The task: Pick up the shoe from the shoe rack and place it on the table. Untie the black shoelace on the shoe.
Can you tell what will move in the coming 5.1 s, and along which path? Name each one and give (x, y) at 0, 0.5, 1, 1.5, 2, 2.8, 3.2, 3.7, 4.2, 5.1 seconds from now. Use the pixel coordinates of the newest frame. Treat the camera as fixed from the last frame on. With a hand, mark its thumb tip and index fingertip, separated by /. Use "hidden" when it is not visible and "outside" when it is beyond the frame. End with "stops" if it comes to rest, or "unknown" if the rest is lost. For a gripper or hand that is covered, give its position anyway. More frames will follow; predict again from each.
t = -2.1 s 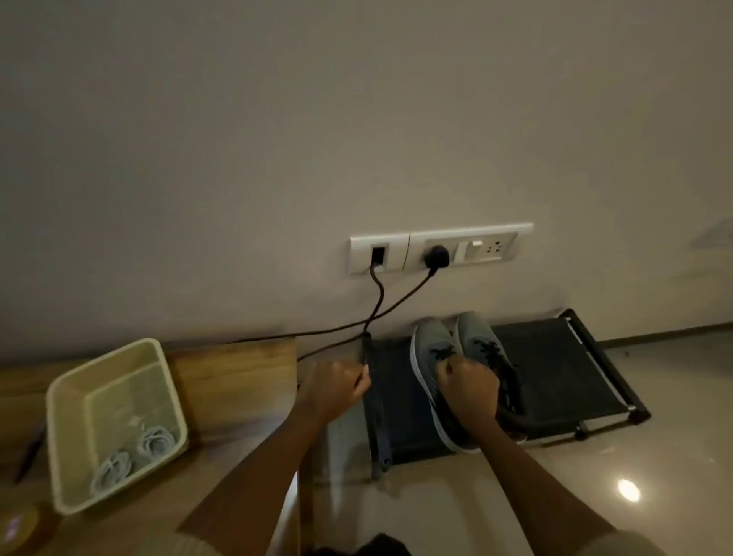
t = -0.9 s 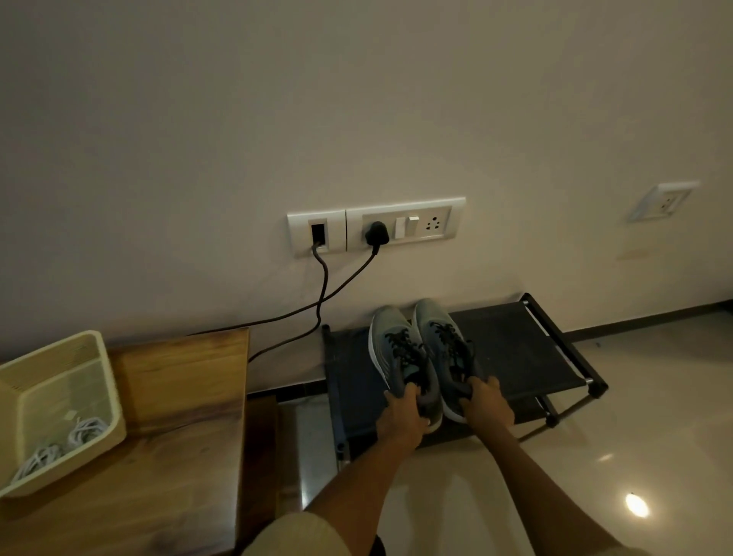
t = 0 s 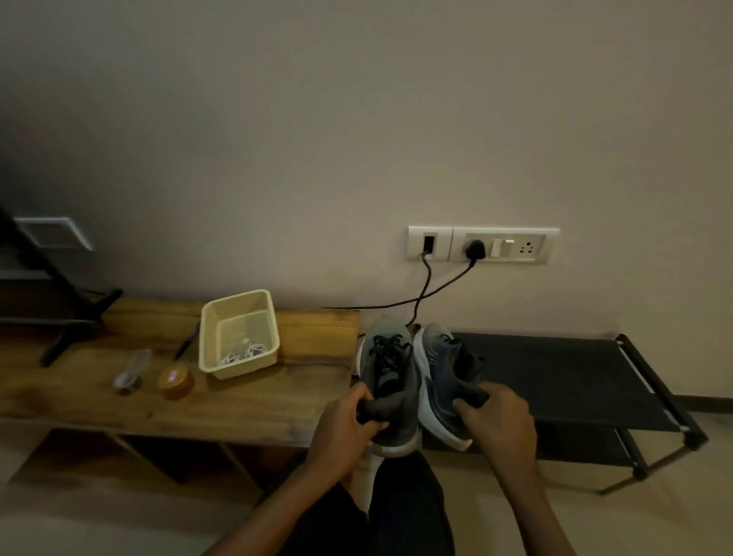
grey sneaker: (388, 384) (303, 384) (279, 380) (269, 381) (259, 373) stops
grey sneaker: (447, 381) (353, 378) (323, 370) (319, 373) (325, 375) stops
black shoelace: (456, 351) (357, 354) (324, 353) (316, 357) (320, 358) (315, 350) (321, 350) (329, 351) (322, 350) (322, 349)
left hand: (385, 421)/(374, 411) (295, 427)/(283, 418) (268, 421)/(261, 412) (264, 419)/(268, 390) (312, 364)/(318, 340) (230, 321)/(225, 313) (308, 347)/(312, 338) (326, 354)/(325, 352) (304, 339)/(304, 331) (291, 334)/(288, 325)
right hand: (456, 398)/(465, 391) (361, 407)/(366, 402) (323, 404)/(328, 401) (301, 405)/(319, 408) (331, 366)/(341, 370) (369, 325)/(395, 313) (360, 349)/(367, 346) (332, 359)/(342, 358) (337, 360)/(344, 364) (338, 362)/(346, 364)

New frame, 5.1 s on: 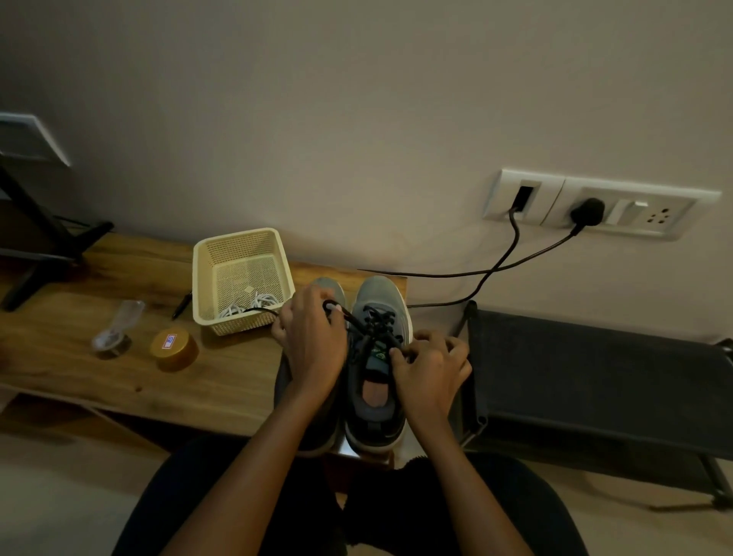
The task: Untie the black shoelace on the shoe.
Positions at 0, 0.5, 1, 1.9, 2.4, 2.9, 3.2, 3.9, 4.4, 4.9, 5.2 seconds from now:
left hand: (336, 304)/(332, 291) (386, 334)/(381, 333) (358, 319)/(355, 293) (296, 289)/(299, 296) (370, 332)/(358, 330) (365, 338)/(352, 346) (362, 337)/(350, 345) (358, 339)/(350, 348) (358, 337)/(347, 347) (357, 338)/(349, 349) (358, 337)/(347, 343)
right hand: (394, 347)/(403, 350) (396, 346)/(405, 348) (399, 347)/(409, 350) (397, 345)/(407, 351) (379, 327)/(383, 317) (389, 330)/(392, 331) (396, 321)/(398, 313) (411, 323)/(412, 324) (367, 351)/(369, 346) (426, 331)/(420, 332) (368, 349)/(369, 335)

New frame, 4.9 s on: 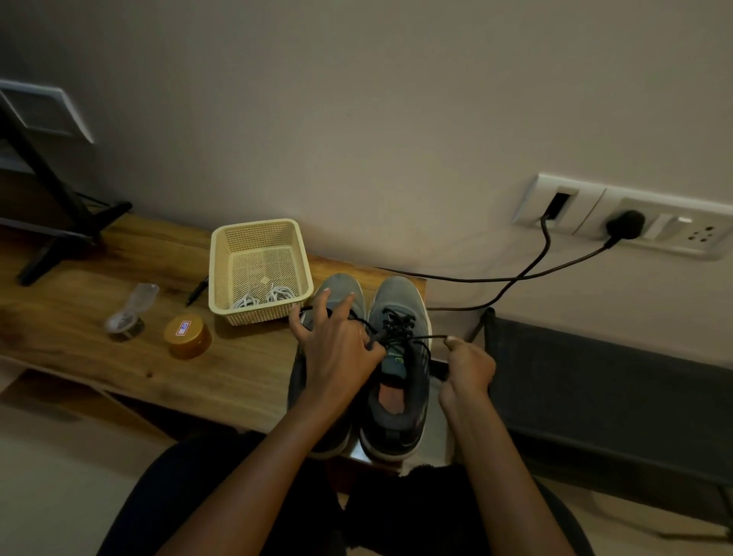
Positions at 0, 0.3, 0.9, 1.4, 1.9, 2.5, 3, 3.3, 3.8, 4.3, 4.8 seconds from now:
left hand: (377, 339)/(368, 350) (378, 338)/(366, 344) (378, 336)/(369, 348) (380, 335)/(370, 340) (400, 335)/(401, 320) (361, 296)/(359, 302) (404, 331)/(399, 329) (347, 283)/(344, 283) (408, 338)/(404, 329) (354, 286)/(356, 287) (409, 336)/(405, 331)
right hand: (448, 337)/(442, 338) (387, 351)/(389, 336) (396, 345)/(402, 334) (479, 320)/(474, 321) (405, 341)/(420, 341) (415, 339)/(421, 349) stops

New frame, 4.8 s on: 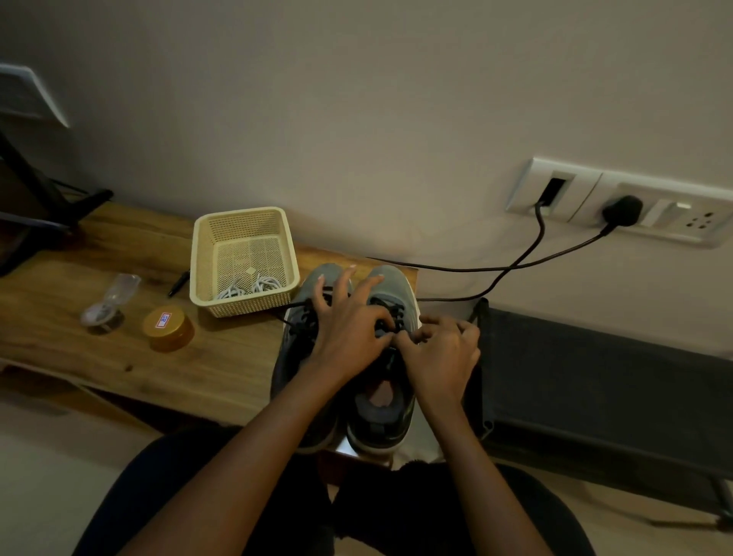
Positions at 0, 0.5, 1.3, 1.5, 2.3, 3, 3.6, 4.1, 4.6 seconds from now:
left hand: (398, 328)/(393, 323) (297, 264)/(301, 265) (371, 323)/(358, 332) (369, 324)/(356, 331) (367, 323)/(355, 331) (366, 321)/(354, 329) (367, 322)/(359, 329) (366, 320)/(357, 329) (394, 329)/(390, 304)
right hand: (403, 328)/(410, 337) (408, 330)/(411, 339) (396, 315)/(397, 319) (419, 316)/(424, 314) (434, 322)/(434, 320) (429, 321)/(434, 315) (387, 317)/(387, 315) (472, 342)/(460, 332) (413, 297)/(415, 299)

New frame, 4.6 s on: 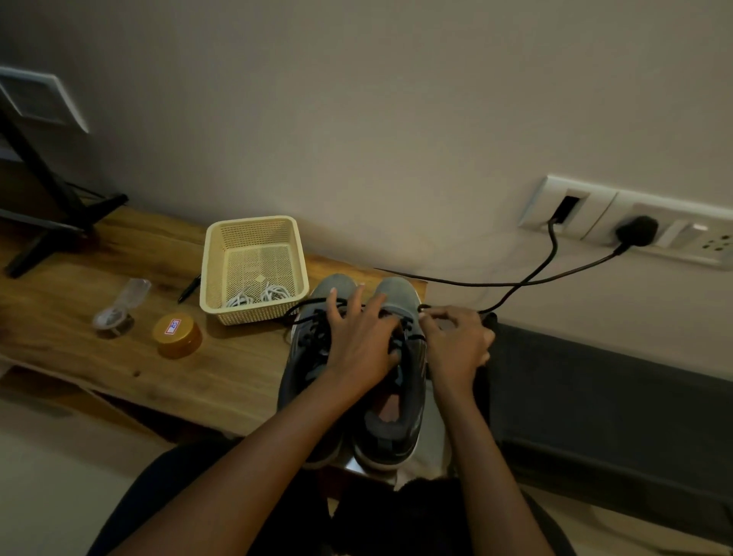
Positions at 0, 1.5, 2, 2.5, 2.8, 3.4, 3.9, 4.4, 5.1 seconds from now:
black shoelace: (405, 328) (402, 330) (392, 325) (403, 331) (394, 326) (402, 329) (390, 325) (402, 329) (402, 330)
left hand: (403, 344)/(400, 318) (405, 333)/(404, 323) (366, 277)/(364, 282) (407, 330)/(402, 325) (381, 292)/(378, 292) (405, 327)/(401, 325) (347, 277)/(343, 271) (404, 324)/(399, 327) (408, 334)/(402, 327)
right hand: (424, 312)/(425, 314) (412, 330)/(420, 343) (415, 334)/(421, 339) (412, 334)/(419, 342) (416, 335)/(418, 347) (414, 333)/(416, 346) (416, 334)/(415, 348) (414, 332)/(416, 343) (416, 333)/(417, 339)

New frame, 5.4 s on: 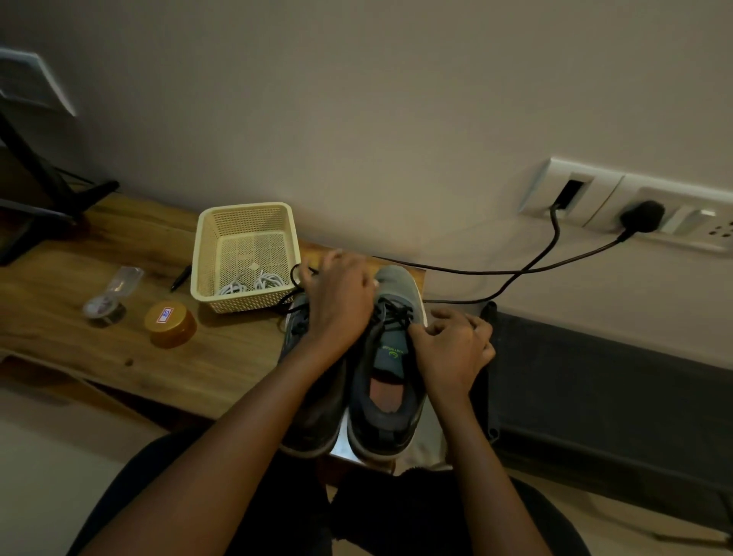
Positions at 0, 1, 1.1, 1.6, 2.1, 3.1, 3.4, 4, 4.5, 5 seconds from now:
left hand: (372, 275)/(371, 281) (379, 317)/(358, 317) (378, 316)/(357, 316) (382, 314)/(366, 314) (374, 313)/(366, 315) (372, 310)/(364, 319) (373, 313)/(364, 317) (375, 311)/(365, 318) (372, 314)/(363, 318) (380, 314)/(364, 321)
right hand: (417, 320)/(420, 330) (413, 307)/(411, 314) (424, 313)/(428, 314) (390, 318)/(390, 312) (432, 317)/(429, 316) (415, 307)/(419, 309) (429, 307)/(432, 304) (387, 311)/(385, 319) (427, 304)/(424, 300) (376, 315)/(377, 320)

